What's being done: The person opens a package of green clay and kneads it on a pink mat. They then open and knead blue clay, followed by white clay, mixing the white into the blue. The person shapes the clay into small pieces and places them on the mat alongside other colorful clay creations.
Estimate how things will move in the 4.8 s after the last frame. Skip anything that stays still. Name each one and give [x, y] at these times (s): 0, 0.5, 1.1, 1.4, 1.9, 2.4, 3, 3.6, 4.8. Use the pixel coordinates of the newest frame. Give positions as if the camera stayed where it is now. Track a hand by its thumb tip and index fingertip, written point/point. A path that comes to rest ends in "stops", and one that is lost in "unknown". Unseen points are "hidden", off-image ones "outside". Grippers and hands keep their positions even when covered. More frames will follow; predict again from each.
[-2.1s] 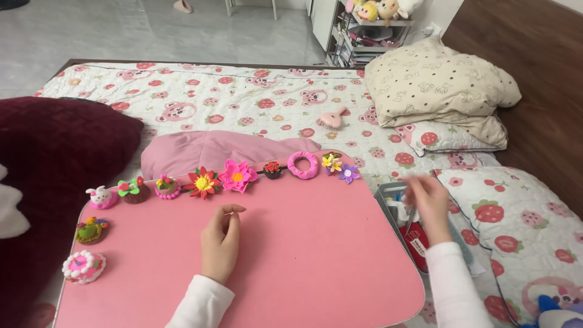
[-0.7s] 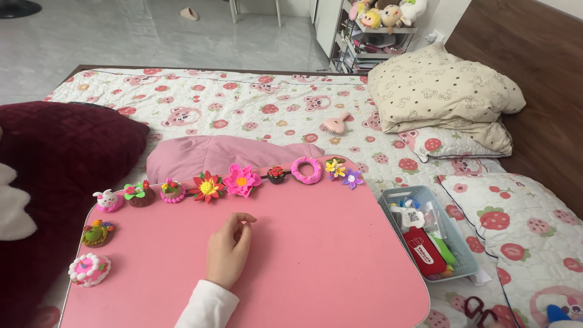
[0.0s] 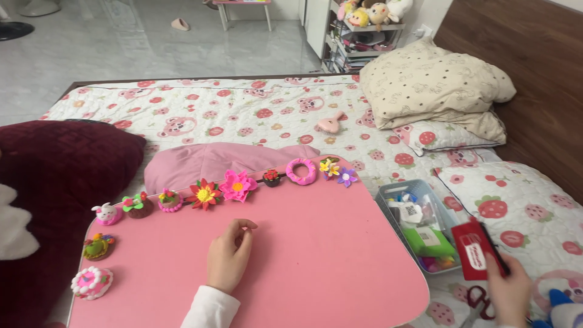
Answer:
flat red case with white label: [473, 251] [426, 320] [426, 320] [426, 320] hidden hidden hidden hidden hidden
blue-gray plastic basket: [420, 227] [420, 227] [430, 238] [418, 232] stops
zip bag of green clay: [428, 242] [428, 242] [428, 242] [424, 254] [434, 251] [494, 241] [259, 270] [202, 296] [215, 251]
left hand: [246, 233]/[254, 231] [247, 233]/[255, 231] [246, 234]/[255, 234] [247, 234]/[256, 234] [248, 236]/[257, 235] [252, 236]/[260, 235] [291, 290]/[266, 230] [273, 274]/[270, 254] [252, 255]/[248, 227]

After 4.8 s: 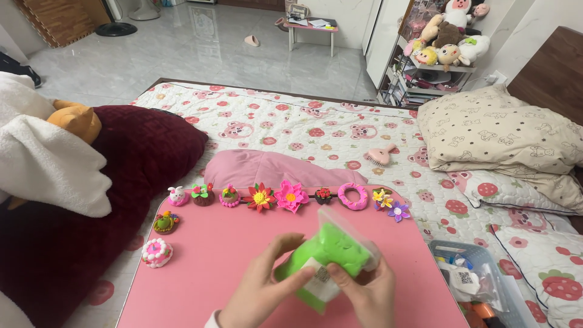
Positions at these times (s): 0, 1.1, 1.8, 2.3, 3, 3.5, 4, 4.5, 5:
zip bag of green clay: [326, 261] [310, 276] [309, 262] [311, 262] [302, 261] [302, 259] [306, 261] [303, 266] [304, 267]
left hand: [309, 270]/[305, 241] [288, 276]/[289, 291] [309, 232]/[302, 249] [296, 253]/[283, 259] [275, 240]/[266, 244] [294, 247]/[278, 251] [308, 262]/[292, 241] [307, 270]/[284, 245] [297, 259]/[288, 250]
right hand: [329, 268]/[342, 254] [294, 291]/[290, 288] [308, 244]/[307, 252] [324, 246]/[335, 254] [294, 294]/[297, 238] [288, 283]/[300, 232] [289, 282]/[304, 240] [285, 288]/[307, 239] [287, 290]/[304, 241]

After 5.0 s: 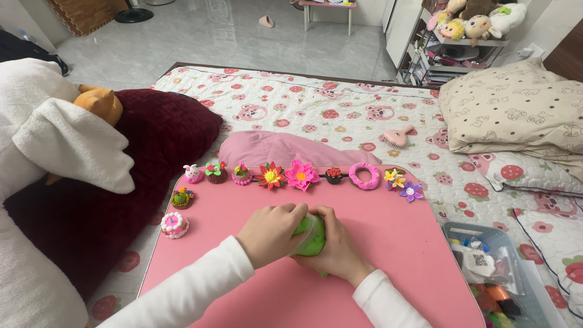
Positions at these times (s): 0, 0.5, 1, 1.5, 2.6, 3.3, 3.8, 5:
zip bag of green clay: [310, 237] [306, 233] [305, 228] [315, 230] [308, 227] [307, 226] [309, 235] [386, 240]
lump of green clay: hidden [284, 210] [268, 189] [282, 209] [272, 202] [285, 205] [283, 217] [260, 196]
left hand: [304, 230]/[295, 221] [289, 213]/[286, 208] [276, 188]/[275, 187] [292, 231]/[281, 215] [272, 209]/[269, 219] [289, 215]/[283, 213] [287, 236]/[288, 224] [266, 197]/[265, 187]
right hand: [293, 258]/[311, 213] [293, 253]/[306, 210] [303, 253]/[312, 207] [310, 252]/[318, 211] [305, 249]/[314, 212] [285, 255]/[309, 194] [293, 242]/[297, 220] [376, 222]/[383, 196]

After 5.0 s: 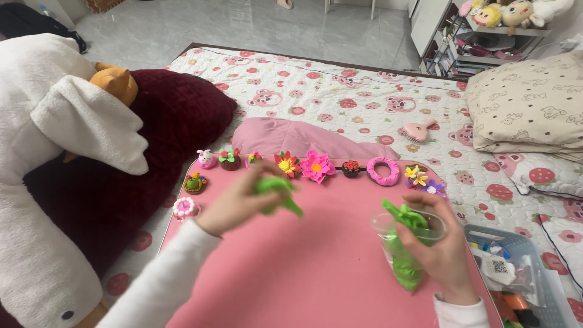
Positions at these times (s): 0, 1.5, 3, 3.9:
zip bag of green clay: [408, 246] [361, 240] [360, 234] [359, 234]
lump of green clay: [277, 194] [283, 221] stops
left hand: [282, 192]/[281, 182] [373, 270]/[359, 195] [346, 208]/[348, 202] [339, 207]/[342, 209]
right hand: [397, 227]/[407, 199] [368, 265]/[367, 234] [406, 224]/[405, 222] [393, 216]/[396, 220]

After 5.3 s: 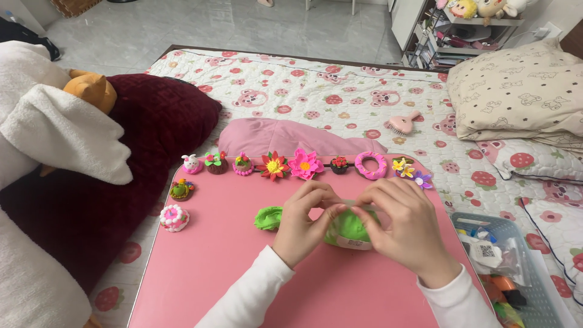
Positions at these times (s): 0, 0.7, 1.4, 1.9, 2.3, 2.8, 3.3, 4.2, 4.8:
zip bag of green clay: [350, 227] [363, 233] outside outside stops
small magenta clay packet: hidden hidden hidden hidden hidden hidden [537, 301] [563, 306] [563, 306]
left hand: [344, 205]/[341, 201] [340, 214]/[340, 217] [311, 255]/[320, 234] [304, 259]/[312, 266] [284, 251]/[286, 257] [278, 249]/[282, 253] [272, 245]/[274, 250] stops
right hand: [354, 207]/[360, 208] [381, 212]/[377, 220] outside [514, 292]/[502, 281] [482, 262]/[475, 244] [476, 310]/[478, 304] [516, 302]/[516, 302] [466, 312]/[471, 306] [519, 300]/[529, 291]

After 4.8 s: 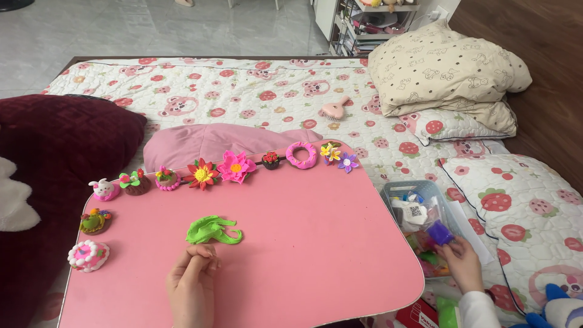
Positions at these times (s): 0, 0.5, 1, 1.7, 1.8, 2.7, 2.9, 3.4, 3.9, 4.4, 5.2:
bag of white clay with QR label: [416, 212] [416, 212] [416, 212] [416, 212] [416, 212] [436, 245] [452, 254] [441, 247] stops
small purple clay packet: [439, 233] [417, 245] [416, 243] [416, 243] [416, 243] hidden hidden hidden hidden hidden hidden
small yellow clay packet: hidden hidden hidden hidden hidden [396, 208] [396, 208] [395, 205] [408, 206] [443, 205] [426, 219]
right hand: [445, 246]/[451, 236] [430, 254]/[428, 250] [422, 261]/[424, 264] [413, 260]/[416, 257] [411, 250]/[416, 246] [405, 228]/[411, 232] [404, 234]/[417, 245] [397, 214]/[402, 206] [402, 208]/[410, 215] [447, 204]/[450, 204] [438, 221]/[442, 216]

